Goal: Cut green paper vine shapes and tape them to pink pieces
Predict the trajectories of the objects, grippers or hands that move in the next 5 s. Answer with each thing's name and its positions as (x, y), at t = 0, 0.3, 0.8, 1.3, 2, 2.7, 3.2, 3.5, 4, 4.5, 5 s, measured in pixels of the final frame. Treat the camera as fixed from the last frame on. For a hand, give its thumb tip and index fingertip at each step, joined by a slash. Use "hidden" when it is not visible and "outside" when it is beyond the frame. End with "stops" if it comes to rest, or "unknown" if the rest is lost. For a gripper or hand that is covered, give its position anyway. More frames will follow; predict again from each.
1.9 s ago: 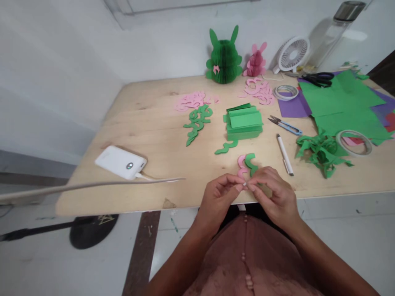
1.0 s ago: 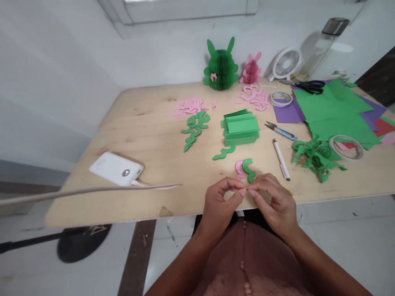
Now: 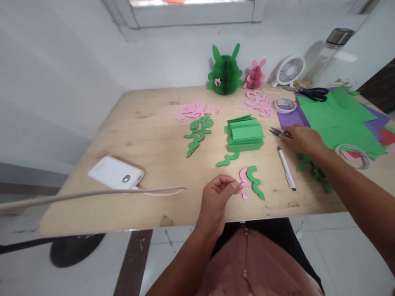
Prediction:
blue-handled thread snips: (284, 134) (284, 134) (287, 194) (263, 218) (266, 217) (271, 215) (276, 234) (273, 243) (268, 248) (267, 251) (264, 247)
small white tape piece: (239, 184) (238, 186) (240, 193) (251, 204) (255, 206) (254, 206) (252, 189) (250, 197) (237, 201) (248, 206) (244, 201)
left hand: (239, 183)/(235, 184) (237, 182)/(233, 183) (242, 193)/(237, 195) (255, 207)/(249, 208) (260, 209)/(254, 211) (257, 207)/(252, 208) (267, 216)/(251, 192) (263, 219)/(249, 199) (246, 218)/(234, 201) (258, 230)/(247, 208) (252, 223)/(242, 204)
right hand: (281, 138)/(284, 135) (281, 135)/(287, 137) (280, 193)/(272, 188) (261, 223)/(254, 225) (261, 221)/(259, 231) (269, 218)/(261, 222) (273, 220)/(262, 235) (267, 227)/(256, 247) (265, 236)/(254, 257) (262, 235)/(250, 258) (260, 234)/(249, 257)

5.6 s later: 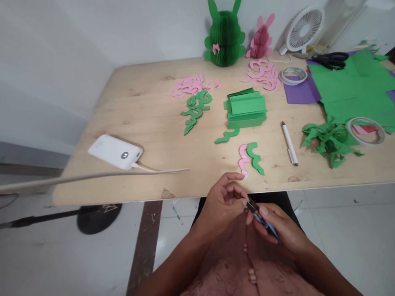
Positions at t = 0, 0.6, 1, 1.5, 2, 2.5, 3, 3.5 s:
blue-handled thread snips: (260, 217) (260, 217) (270, 209) (265, 212) (266, 214) (266, 214) (267, 213) (263, 208)
small white tape piece: (245, 176) (242, 173) (236, 168) (245, 171) (246, 168) (245, 168) (245, 168) (240, 167)
left hand: (251, 201)/(244, 180) (246, 195)/(238, 176) (244, 189)/(236, 172) (253, 195)/(244, 173) (254, 198)/(245, 170) (255, 196)/(244, 171) (256, 195)/(244, 170) (251, 188)/(239, 169)
right hand: (257, 207)/(246, 227) (257, 206)/(247, 226) (266, 196)/(253, 213) (262, 197)/(253, 223) (262, 201)/(260, 233) (261, 200)/(260, 231) (262, 200)/(263, 235) (262, 195)/(251, 219)

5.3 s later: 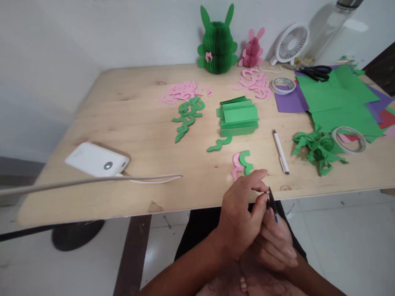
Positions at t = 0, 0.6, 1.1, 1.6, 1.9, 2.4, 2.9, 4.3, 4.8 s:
blue-handled thread snips: (273, 210) (267, 218) (262, 220) (274, 200) (269, 192) (265, 190) (299, 206) (260, 176) (255, 173)
small white tape piece: (267, 173) hidden hidden (232, 166) (232, 167) (236, 169) (235, 182) hidden hidden
left hand: (262, 194)/(267, 174) (254, 199)/(265, 181) (249, 201)/(259, 185) (243, 188)/(230, 168) (245, 191)/(232, 170) (249, 196)/(237, 172) (232, 189)/(235, 179) (232, 176)/(234, 152) (229, 171)/(232, 151)
right hand: (267, 206)/(270, 235) (256, 210)/(267, 247) (255, 210)/(255, 244) (274, 194)/(259, 200) (253, 195)/(251, 192) (247, 193)/(251, 200) (281, 208)/(285, 214) (261, 176)/(247, 162) (255, 172)/(247, 160)

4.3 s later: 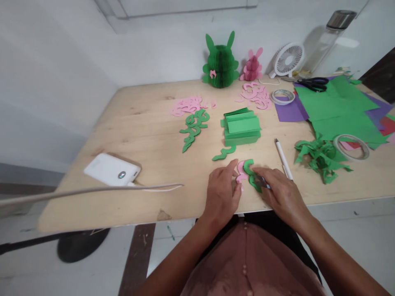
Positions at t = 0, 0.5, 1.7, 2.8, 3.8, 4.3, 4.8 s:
blue-handled thread snips: (264, 183) (259, 180) (264, 172) (264, 168) (279, 186) (279, 190) (275, 195)
small white tape piece: hidden hidden hidden (242, 145) (247, 180) (253, 189) (254, 193)
left hand: (237, 184)/(238, 161) (234, 179)/(236, 160) (241, 174)/(244, 152) (234, 174)/(242, 149) (248, 187)/(246, 183) (250, 192)/(251, 192) (253, 195)/(255, 195)
right hand: (265, 184)/(251, 170) (259, 180)/(251, 168) (262, 175)/(255, 163) (258, 169)/(252, 162) (274, 188)/(263, 187) (263, 192)/(259, 189) (257, 193)/(257, 199)

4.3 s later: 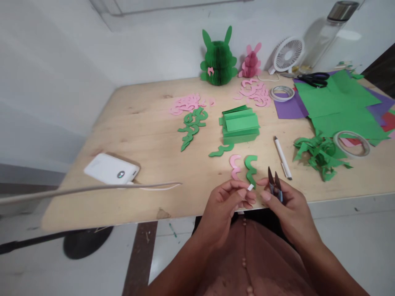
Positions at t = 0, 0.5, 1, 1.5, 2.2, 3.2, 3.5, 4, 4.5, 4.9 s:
blue-handled thread snips: (276, 188) (273, 193) (273, 202) (280, 194) (263, 190) (270, 177) (261, 189) (275, 184) (275, 162) (266, 158)
small white tape piece: (251, 187) (252, 191) (253, 194) (255, 193) (249, 198) (242, 180) (241, 175) (240, 173) (240, 173) (237, 172)
pink wavy paper cutout: (235, 168) (235, 168) (235, 168) (235, 168) (235, 168) (236, 167) (244, 168) (246, 169) (245, 169) (242, 171)
left hand: (247, 190)/(249, 190) (250, 194)/(253, 193) (247, 193)/(252, 195) (247, 194)/(247, 186) (245, 200)/(251, 206) (242, 182)/(241, 184) (243, 176)/(241, 179) (241, 173)/(239, 177) (241, 172)/(238, 176) (238, 172)/(235, 177)
right hand: (261, 191)/(257, 187) (255, 191)/(255, 197) (257, 197)/(256, 198) (260, 193)/(260, 199) (250, 198)/(254, 204) (261, 180)/(255, 177) (263, 185)/(253, 193) (274, 176)/(263, 181) (281, 149)/(263, 157) (272, 143)/(254, 154)

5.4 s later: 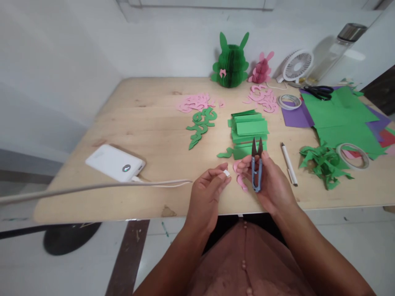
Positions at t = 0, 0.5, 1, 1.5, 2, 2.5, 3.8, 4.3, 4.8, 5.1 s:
blue-handled thread snips: (257, 164) (274, 183) (268, 206) (265, 204) (266, 202) (264, 200) (268, 195) (262, 194) stops
small white tape piece: (226, 173) (239, 174) (251, 178) (252, 179) (248, 176) (249, 176) (236, 164) (248, 171) stops
pink wavy paper cutout: (239, 175) (240, 165) stops
left hand: (228, 174)/(225, 177) (242, 175)/(237, 178) (253, 179)/(248, 181) (254, 182)/(249, 181) (251, 177)/(246, 179) (252, 177)/(247, 179) (240, 165)/(234, 168) (252, 171)/(247, 175) stops
right hand: (261, 151)/(244, 162) (275, 172)/(260, 180) (265, 193)/(253, 203) (264, 193)/(253, 205) (264, 190)/(252, 203) (263, 189)/(252, 202) (267, 188)/(256, 201) (261, 185)/(251, 201) (257, 183)/(250, 199) (258, 183)/(250, 199)

